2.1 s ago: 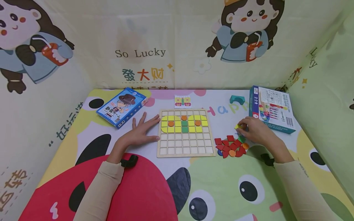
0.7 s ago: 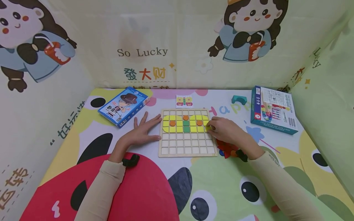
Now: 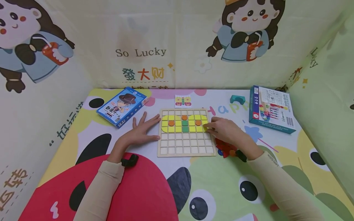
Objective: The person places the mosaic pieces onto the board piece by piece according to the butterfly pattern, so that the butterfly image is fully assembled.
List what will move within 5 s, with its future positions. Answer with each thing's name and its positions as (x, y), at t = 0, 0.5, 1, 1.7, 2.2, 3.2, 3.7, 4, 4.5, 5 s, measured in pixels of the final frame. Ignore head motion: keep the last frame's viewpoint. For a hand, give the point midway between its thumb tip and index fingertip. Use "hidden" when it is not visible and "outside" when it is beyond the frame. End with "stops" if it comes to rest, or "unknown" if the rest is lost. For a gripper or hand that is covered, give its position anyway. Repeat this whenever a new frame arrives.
red quarter-circle tile: (220, 146) (220, 146) (220, 146) (219, 146) (219, 145) (171, 137) (164, 137) stops
right hand: (206, 131) (217, 137) (223, 148) (222, 150) (222, 149) (173, 140) (164, 139) (165, 139) (194, 138) (217, 137)

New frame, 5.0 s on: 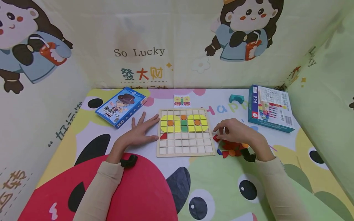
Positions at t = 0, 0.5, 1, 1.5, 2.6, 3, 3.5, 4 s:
red square tile: (216, 138) (217, 138) (216, 136) (207, 132) (171, 135) stops
right hand: (216, 136) (218, 140) (218, 138) (209, 136) (172, 139) (171, 138) (193, 138) (227, 136)

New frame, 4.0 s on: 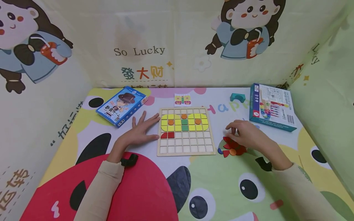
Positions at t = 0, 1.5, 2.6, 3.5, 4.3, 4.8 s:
red square tile: (232, 136) (206, 133) (178, 134) stops
right hand: (227, 136) (208, 137) (179, 138) (202, 136) (243, 140) (243, 140)

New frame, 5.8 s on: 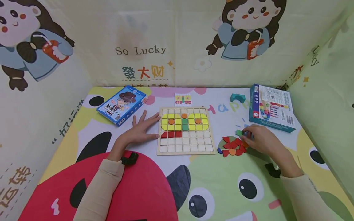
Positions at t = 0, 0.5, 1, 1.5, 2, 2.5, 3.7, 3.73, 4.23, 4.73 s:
green square tile: (238, 133) (232, 130) (207, 132) (189, 133) (185, 133) stops
right hand: (243, 138) (236, 135) (210, 135) (192, 137) (187, 137) (188, 137) (230, 139) (230, 139) (237, 143) (235, 147)

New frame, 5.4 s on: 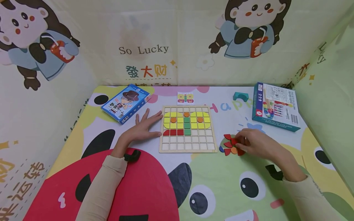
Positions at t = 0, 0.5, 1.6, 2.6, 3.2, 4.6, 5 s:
red square tile: (234, 141) (209, 132) (195, 132) stops
red square tile: hidden hidden hidden (241, 140) (239, 138) (202, 132) (202, 132)
right hand: (236, 145) (211, 137) (206, 133) (242, 144) (241, 143) (202, 135) (213, 132)

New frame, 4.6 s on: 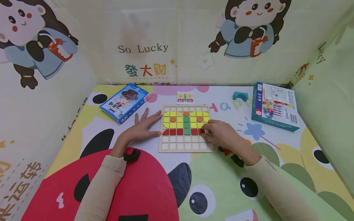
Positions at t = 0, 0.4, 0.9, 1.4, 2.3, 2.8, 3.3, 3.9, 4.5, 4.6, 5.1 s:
red quarter-circle tile: (227, 136) (227, 136) (227, 136) (225, 136) (223, 134) (222, 134) (218, 134) (215, 131) (208, 132) stops
right hand: (202, 135) (212, 131) (228, 137) (228, 138) (223, 138) (222, 138) (218, 137) (213, 134) (209, 136) (210, 136) (225, 142)

